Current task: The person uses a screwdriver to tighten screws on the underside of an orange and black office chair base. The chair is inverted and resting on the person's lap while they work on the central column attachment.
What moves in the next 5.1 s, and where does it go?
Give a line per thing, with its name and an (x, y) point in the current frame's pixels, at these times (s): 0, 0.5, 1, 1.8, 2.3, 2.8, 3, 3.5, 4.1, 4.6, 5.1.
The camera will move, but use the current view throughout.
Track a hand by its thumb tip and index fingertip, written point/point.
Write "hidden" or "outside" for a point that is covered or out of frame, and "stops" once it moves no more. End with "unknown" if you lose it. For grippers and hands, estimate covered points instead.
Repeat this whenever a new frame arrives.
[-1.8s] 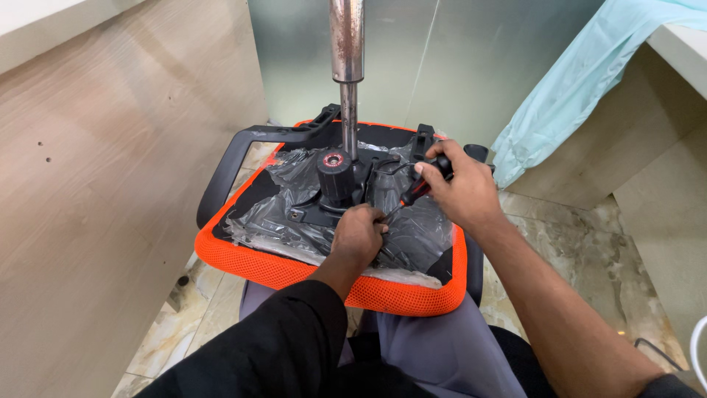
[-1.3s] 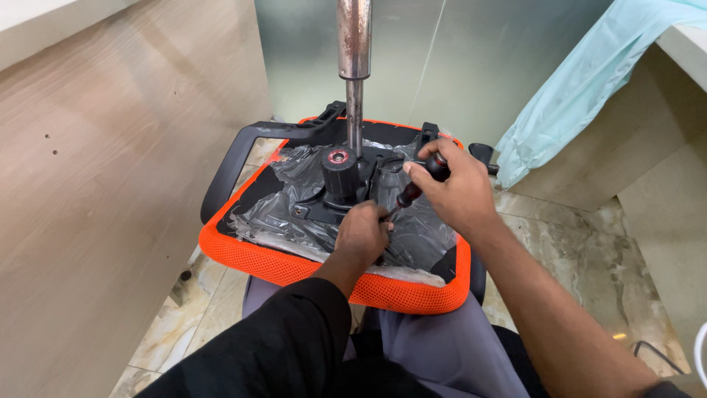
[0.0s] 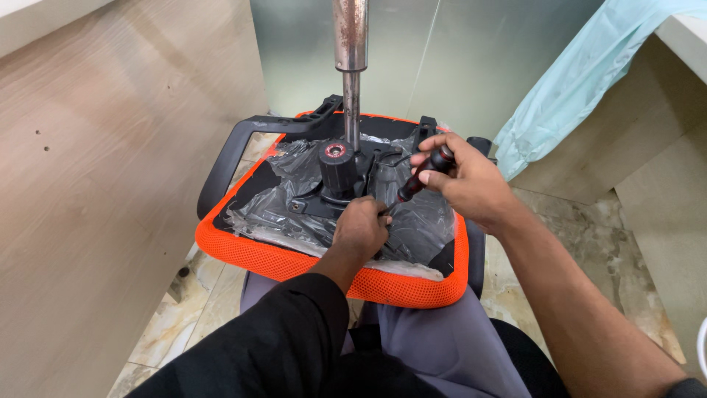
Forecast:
right hand: (418, 174)/(417, 147) (418, 170)/(416, 140) (416, 171)/(420, 157) (416, 168)/(415, 141) (420, 170)/(421, 144) (419, 175)/(419, 151) (409, 170)/(426, 157) (420, 171)/(424, 153) (420, 169)/(441, 168) (406, 161)/(431, 155) (414, 162)/(441, 163)

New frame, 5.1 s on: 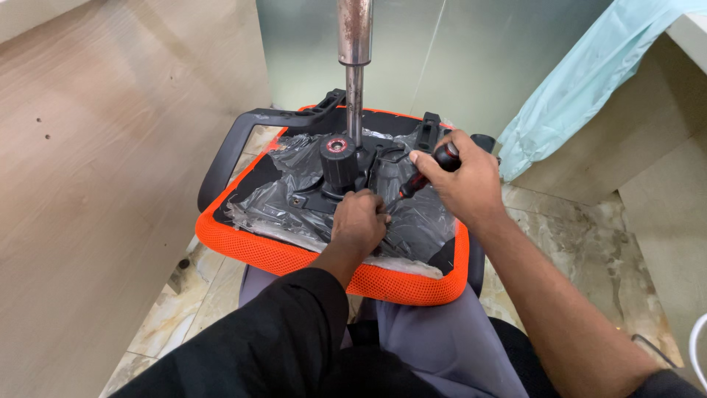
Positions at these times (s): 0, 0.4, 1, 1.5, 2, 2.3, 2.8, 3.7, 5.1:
right hand: (416, 158)/(443, 160) (425, 171)/(428, 155) (427, 178)/(433, 167) (429, 176)/(426, 159) (418, 171)/(419, 151) (424, 164)/(446, 162) (418, 172)/(429, 163) (418, 168)/(433, 149) (417, 173)/(417, 143)

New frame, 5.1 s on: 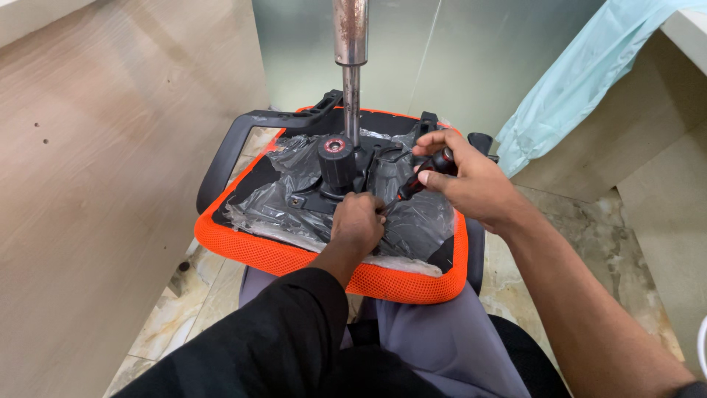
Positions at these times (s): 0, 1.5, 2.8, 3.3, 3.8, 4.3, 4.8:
right hand: (414, 173)/(414, 144) (410, 176)/(416, 152) (416, 173)/(421, 158) (422, 179)/(418, 158) (422, 183)/(419, 158) (416, 186)/(420, 150) (415, 185)/(422, 165)

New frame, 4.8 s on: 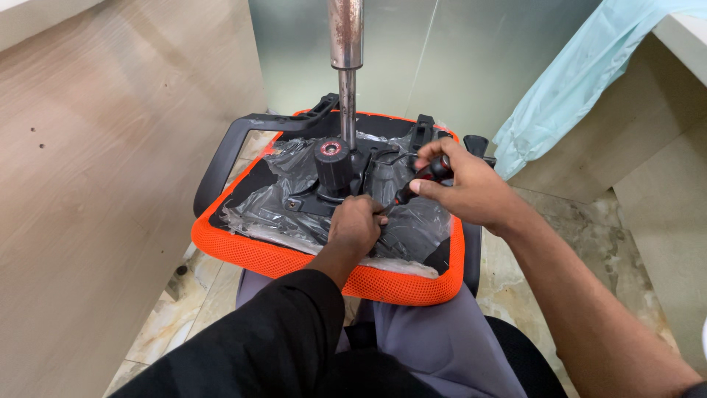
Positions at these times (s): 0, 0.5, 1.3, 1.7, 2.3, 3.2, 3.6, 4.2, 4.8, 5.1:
red and black screwdriver: (410, 190) (409, 188) (407, 185) (408, 179) (406, 179) (418, 190) (417, 186) (404, 226) (403, 220) (365, 243)
orange and black office chair seat: (336, 200) (336, 200) (336, 200) (336, 200) (336, 200) (336, 200) (336, 200) (339, 200) (342, 203) (362, 202)
left hand: (385, 217)/(382, 212) (385, 216)/(381, 211) (384, 219)/(381, 213) (381, 217)/(382, 213) (382, 216)/(383, 212) (382, 220)/(385, 213) (386, 220)/(383, 211) (280, 211)/(233, 202) (242, 233)/(228, 243) (276, 249)/(251, 263)
right hand: (413, 186)/(420, 166) (412, 172)/(432, 168) (416, 177)/(415, 158) (417, 168)/(422, 145) (418, 169)/(418, 147) (417, 173)/(427, 178) (409, 172)/(422, 185) (372, 223)/(374, 234) (373, 218)/(387, 233) (359, 238)/(370, 238)

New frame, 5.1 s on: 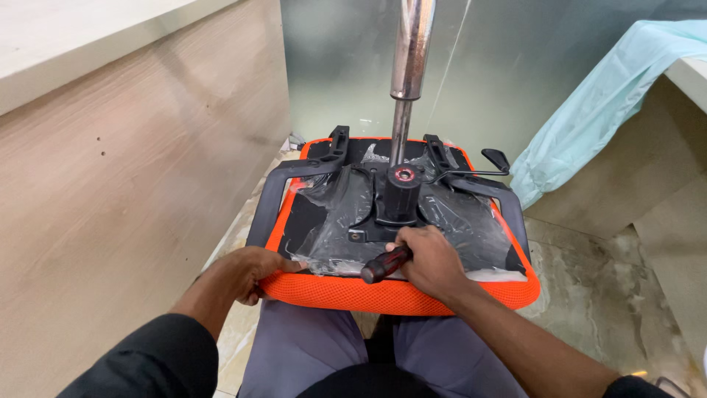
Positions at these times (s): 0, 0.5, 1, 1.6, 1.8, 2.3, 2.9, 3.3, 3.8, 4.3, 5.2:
red and black screwdriver: (398, 255) (367, 262) (388, 249) (407, 242) (408, 244) (404, 243) (384, 222) (371, 247) (376, 246) (382, 253) (416, 191)
orange and black office chair seat: (392, 216) (380, 209) (379, 208) (384, 207) (386, 206) (385, 207) (365, 204) (363, 206) (362, 208) (361, 207) (362, 220)
left hand: (308, 265)/(283, 280) (261, 208)/(270, 237) (278, 232)/(255, 251) (289, 232)/(268, 253) (278, 208)/(266, 196) (253, 217)/(239, 208) (251, 242)/(234, 230) (258, 239)/(241, 233) (247, 238)/(240, 229) (242, 230)/(241, 230) (387, 242)/(388, 229)
right hand: (392, 251)/(402, 251) (355, 256)/(353, 248) (399, 250)/(381, 235) (412, 239)/(399, 226) (414, 242)/(399, 229) (415, 241)/(398, 229) (401, 228)/(386, 212) (388, 247)/(368, 234) (393, 250)/(379, 236) (396, 254)/(381, 238) (407, 194)/(405, 189)

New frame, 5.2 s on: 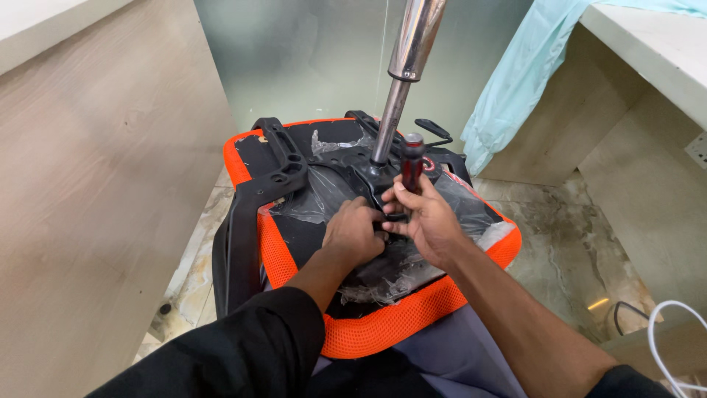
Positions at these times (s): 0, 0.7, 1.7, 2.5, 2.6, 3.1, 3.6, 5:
red and black screwdriver: (410, 182) (412, 184) (418, 192) (424, 192) (419, 189) (417, 189) (423, 193) (416, 178)
left hand: (383, 236)/(382, 223) (387, 252)/(381, 242) (387, 244)/(384, 232) (389, 231)/(390, 224) (387, 232)/(388, 223) (387, 233)/(391, 225) (391, 232)/(392, 221) (386, 240)/(392, 220)
right hand: (401, 187)/(398, 182) (394, 196)/(401, 185) (402, 199)/(407, 184) (406, 192)/(419, 175) (413, 188)/(417, 169) (405, 184)/(412, 169) (422, 176)/(442, 162) (408, 159)/(429, 145)

